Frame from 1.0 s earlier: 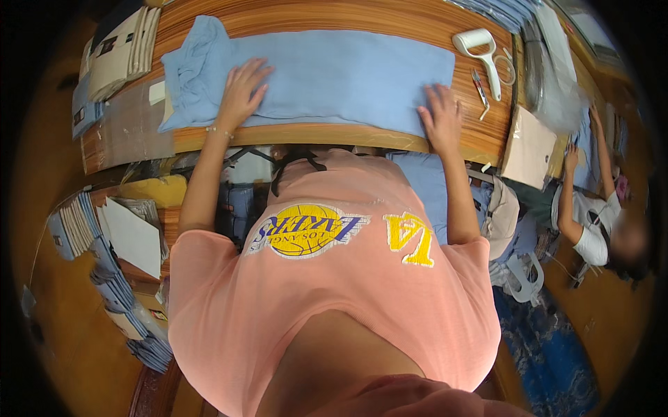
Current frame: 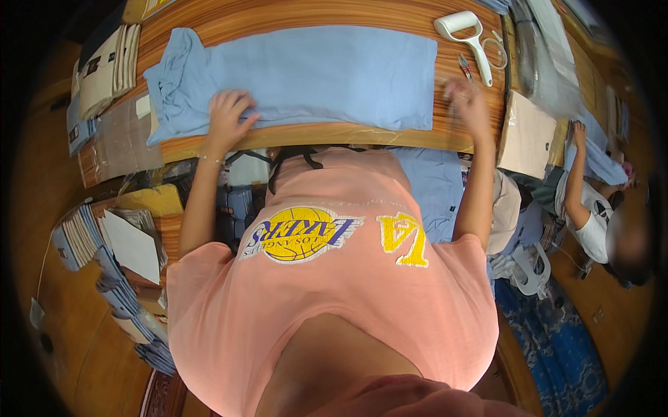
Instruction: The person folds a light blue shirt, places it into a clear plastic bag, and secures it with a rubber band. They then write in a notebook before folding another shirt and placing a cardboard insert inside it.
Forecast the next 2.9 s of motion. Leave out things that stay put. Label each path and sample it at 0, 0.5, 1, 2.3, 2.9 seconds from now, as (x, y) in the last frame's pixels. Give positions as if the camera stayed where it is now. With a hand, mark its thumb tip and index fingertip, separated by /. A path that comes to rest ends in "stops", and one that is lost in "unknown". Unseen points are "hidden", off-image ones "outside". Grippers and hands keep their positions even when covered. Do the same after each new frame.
white lint roller: (467, 38) (370, 48) (354, 59) (465, 15) (465, 15)
left hand: (263, 111)/(255, 102) (308, 76)/(308, 55) (309, 77)/(308, 54) (309, 109)/(308, 95) (283, 87)/(273, 81)
right hand: (454, 88)/(456, 81) (387, 55)/(398, 41) (365, 58)/(377, 50) (423, 109)/(423, 105) (423, 102)/(428, 88)

